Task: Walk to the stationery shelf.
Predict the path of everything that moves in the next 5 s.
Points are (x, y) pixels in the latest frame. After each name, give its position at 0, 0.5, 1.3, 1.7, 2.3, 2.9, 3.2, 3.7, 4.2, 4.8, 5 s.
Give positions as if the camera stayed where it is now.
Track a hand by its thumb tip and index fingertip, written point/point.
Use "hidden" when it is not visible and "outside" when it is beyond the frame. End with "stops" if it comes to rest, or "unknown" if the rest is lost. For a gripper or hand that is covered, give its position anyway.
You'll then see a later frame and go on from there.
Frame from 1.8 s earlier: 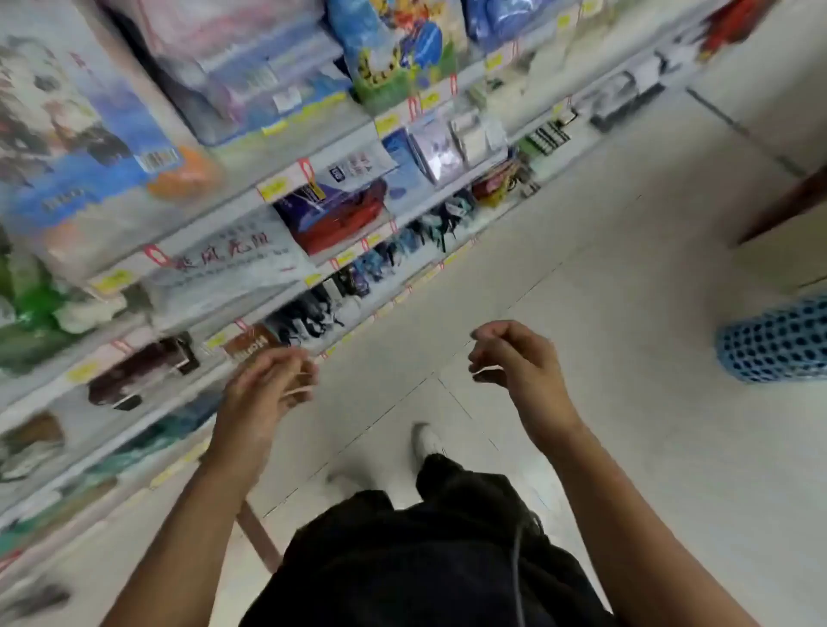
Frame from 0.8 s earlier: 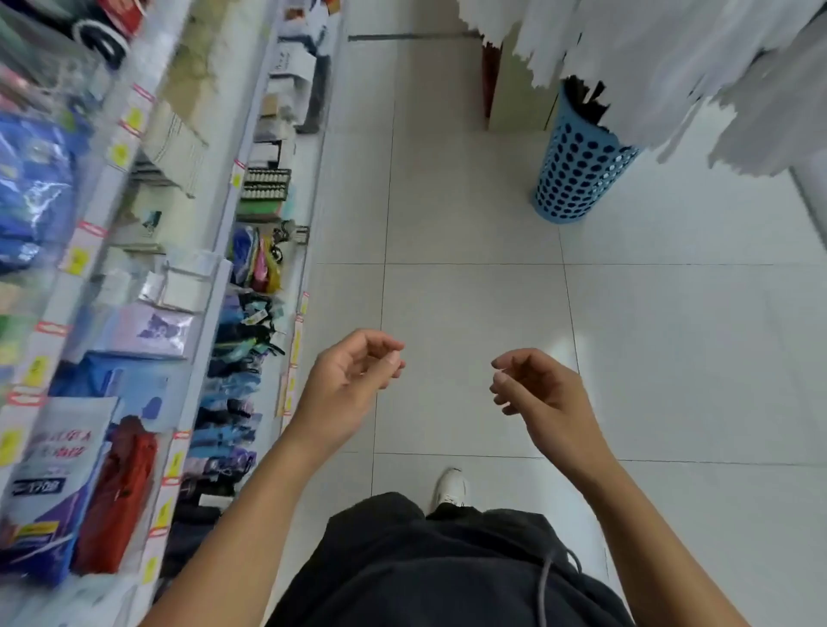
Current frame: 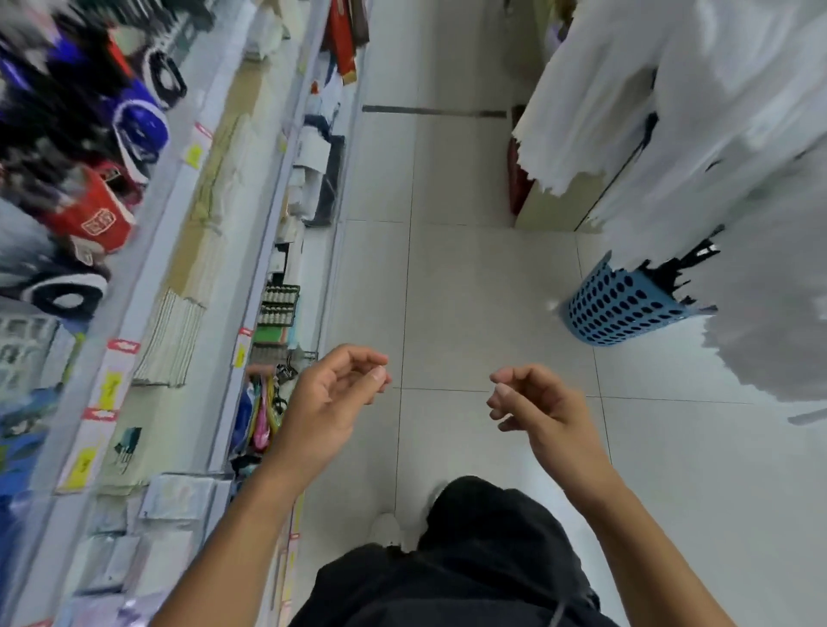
left hand: (383, 375)/(389, 366) (398, 95)/(401, 92) outside outside outside outside outside outside outside outside outside
right hand: (501, 390)/(493, 384) (482, 102)/(478, 100) outside outside outside outside outside outside outside outside outside

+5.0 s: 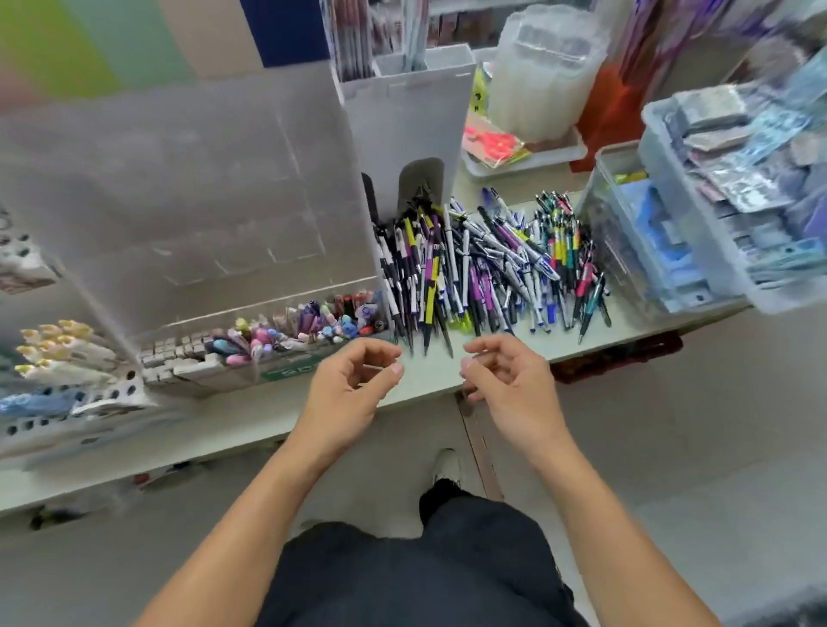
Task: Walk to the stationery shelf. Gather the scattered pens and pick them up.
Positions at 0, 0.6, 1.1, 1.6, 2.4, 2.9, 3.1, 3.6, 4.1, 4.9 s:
pile of assorted pens: (488, 265) (484, 258) (482, 268) (478, 269) (473, 266) (459, 260) (460, 264) (462, 275) (465, 283) (463, 290)
left hand: (398, 367)/(402, 356) (466, 291)/(422, 257) (461, 250)/(380, 255) (460, 250)/(378, 256) (459, 255)/(377, 261) (460, 238)/(399, 258) (467, 237)/(426, 253) (444, 246)/(384, 239) (447, 245)/(374, 245) (443, 216)/(433, 196)
right hand: (465, 361)/(465, 352) (517, 291)/(550, 269) (540, 247)/(604, 257) (523, 243)/(595, 246) (509, 236)/(576, 237) (484, 226)/(527, 221) (483, 231)/(505, 227) (523, 191)/(547, 180) (495, 211)/(512, 203) (462, 206)/(450, 195)

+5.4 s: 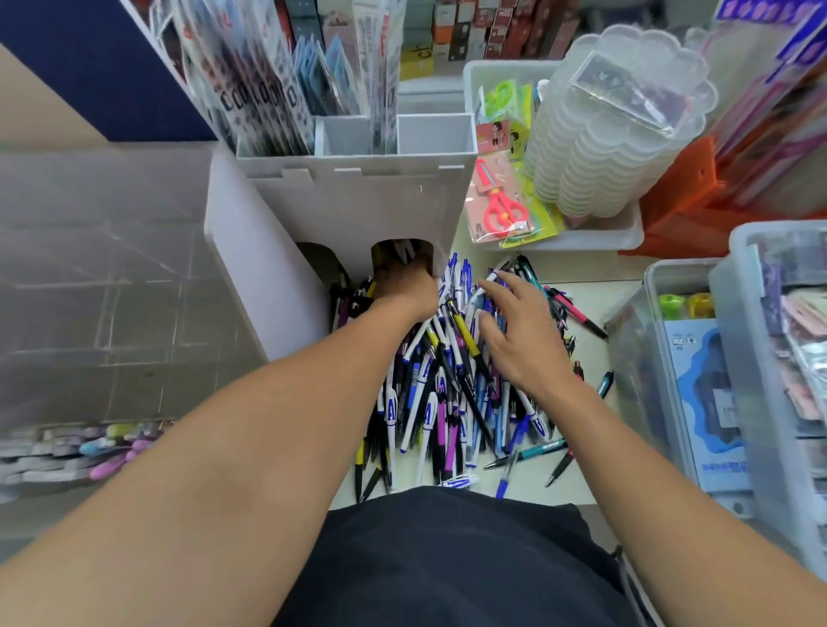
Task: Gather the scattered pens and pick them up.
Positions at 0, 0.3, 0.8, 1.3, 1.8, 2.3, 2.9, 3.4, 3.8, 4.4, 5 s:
pile of assorted pens: (450, 375) (451, 377) (448, 371) (448, 361) (446, 355) (460, 355) (450, 348) (429, 346) (434, 344) (443, 347) (450, 354)
left hand: (433, 282)/(425, 268) (422, 293)/(425, 284) (429, 347)/(416, 305) (409, 496)/(373, 489) (399, 459)/(386, 463) (443, 399)/(347, 333) (449, 393)/(343, 324) (432, 383)/(350, 316) (423, 372)/(376, 323) (419, 394)/(366, 333) (392, 464)/(388, 467)
right hand: (486, 315)/(484, 281) (457, 290)/(453, 266) (460, 306)/(470, 304) (454, 492)/(452, 483) (463, 448)/(458, 441) (525, 362)/(558, 314) (483, 344)/(564, 342) (454, 329)/(513, 318) (447, 344)/(487, 323) (468, 380)/(505, 380) (459, 485)/(460, 476)

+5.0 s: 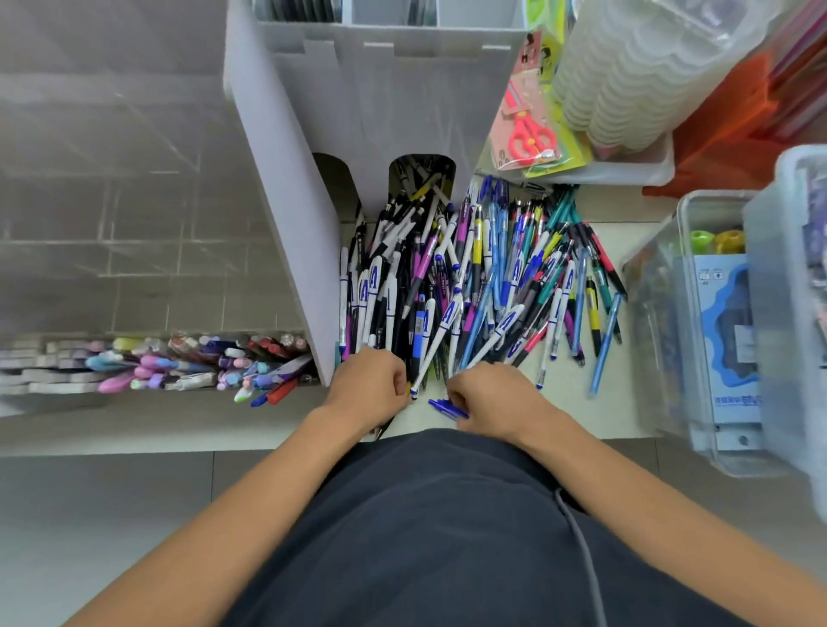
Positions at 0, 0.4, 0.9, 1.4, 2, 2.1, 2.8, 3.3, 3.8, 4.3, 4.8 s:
pile of assorted pens: (468, 284) (474, 281) (473, 280) (475, 278) (476, 280) (475, 282) (481, 281) (478, 283) (409, 325) stops
blue and black pen: hidden hidden hidden hidden hidden hidden hidden hidden (343, 403) (318, 404) (385, 379)
white pen with blue markings: hidden hidden hidden hidden (440, 328) (434, 326) (403, 319) (414, 310) (390, 317) (397, 321) (415, 319)
left hand: (402, 396)/(399, 397) (409, 378)/(400, 380) (402, 369)/(391, 371) (445, 370)/(407, 339) (424, 353)/(408, 328) (426, 353)/(408, 324) (402, 345)/(398, 332) (431, 327)/(407, 343) (411, 348)/(407, 363) (400, 366)/(385, 383) (437, 351)/(434, 344)
right hand: (469, 416)/(470, 408) (490, 389)/(499, 398) (479, 313)/(503, 333) (468, 334)/(475, 350) (429, 361)/(457, 393) (439, 366)/(462, 392) (418, 393)/(444, 405) (470, 362)/(480, 388) (455, 335)/(442, 365) (411, 234)/(400, 242) (426, 265)/(408, 277)

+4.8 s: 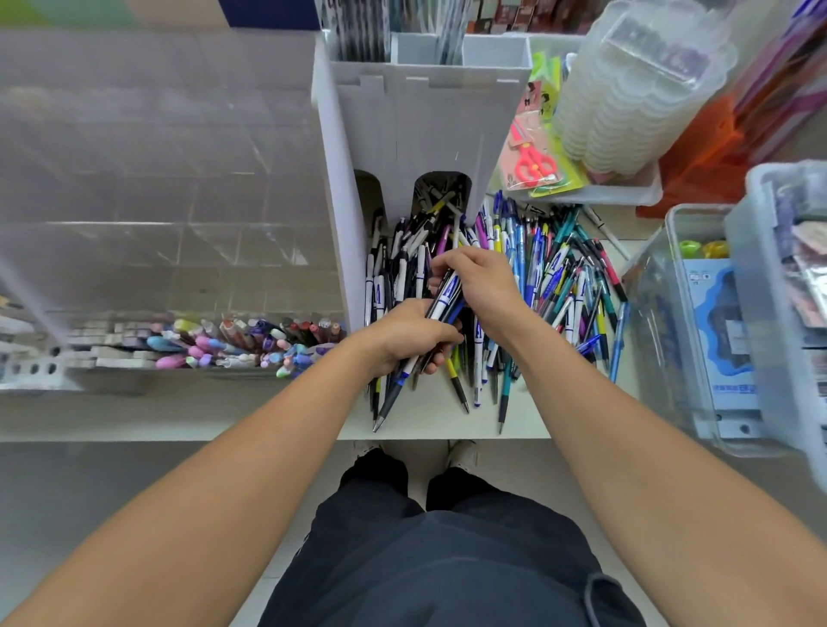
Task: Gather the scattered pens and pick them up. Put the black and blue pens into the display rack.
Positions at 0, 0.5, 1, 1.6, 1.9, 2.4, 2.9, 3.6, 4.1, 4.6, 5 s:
blue and black pen: (406, 372) (373, 221) (289, 239) (214, 233) outside (20, 47) (18, 73) stops
black pens: hidden (367, 288) (314, 275) (126, 239) outside (29, 198) (101, 240) outside outside stops
black pens: hidden hidden hidden (107, 252) outside (20, 200) (52, 214) outside outside (6, 257) outside
black pens: hidden hidden hidden (27, 272) outside outside outside outside outside outside outside
white pen with blue markings: (437, 310) (347, 237) (269, 273) (65, 300) outside outside outside outside outside outside outside
left hand: (456, 340)/(453, 333) (396, 230)/(383, 222) (290, 216)/(273, 219) (101, 242)/(118, 244) outside (5, 206)/(24, 214) (32, 211)/(88, 216) outside outside/(6, 222) outside outside
right hand: (446, 264)/(431, 273) (484, 184)/(434, 237) (366, 185)/(308, 213) (156, 146)/(152, 144) outside outside (53, 133)/(63, 141) outside outside outside outside

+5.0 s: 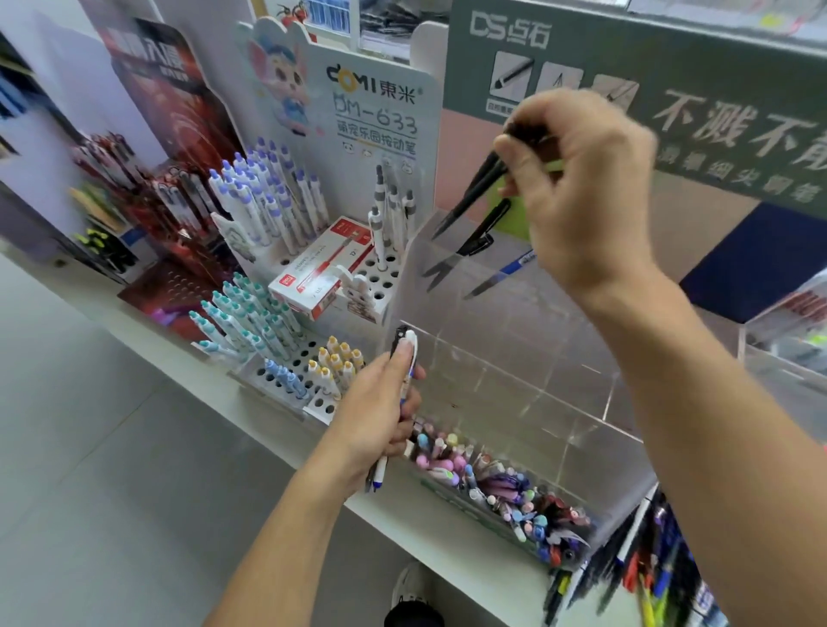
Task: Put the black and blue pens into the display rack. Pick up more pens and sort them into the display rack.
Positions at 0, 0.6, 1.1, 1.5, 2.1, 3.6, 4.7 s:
black pens: (481, 185) (482, 201) (474, 233) (448, 234) stops
black pens: (394, 356) (386, 357) (385, 356) (412, 353) (463, 381) (435, 234) (435, 234)
blue and black pen: (425, 393) (403, 393) (401, 397) (428, 397) (470, 397) (554, 239) (574, 276)
white pen with blue markings: (402, 388) (402, 383) (400, 386) (424, 382) (487, 392) (452, 322) (621, 301)
left hand: (413, 342)/(418, 378) (414, 340)/(423, 323) (413, 344)/(422, 329) (443, 354)/(457, 340) (492, 412)/(476, 395) (461, 290)/(472, 274) (616, 402)/(619, 389)
right hand: (506, 138)/(508, 138) (510, 146)/(500, 137) (513, 217)/(497, 204) (469, 211)/(471, 178) (497, 352)/(495, 353) (595, 201)/(587, 206) (817, 338)/(799, 340)

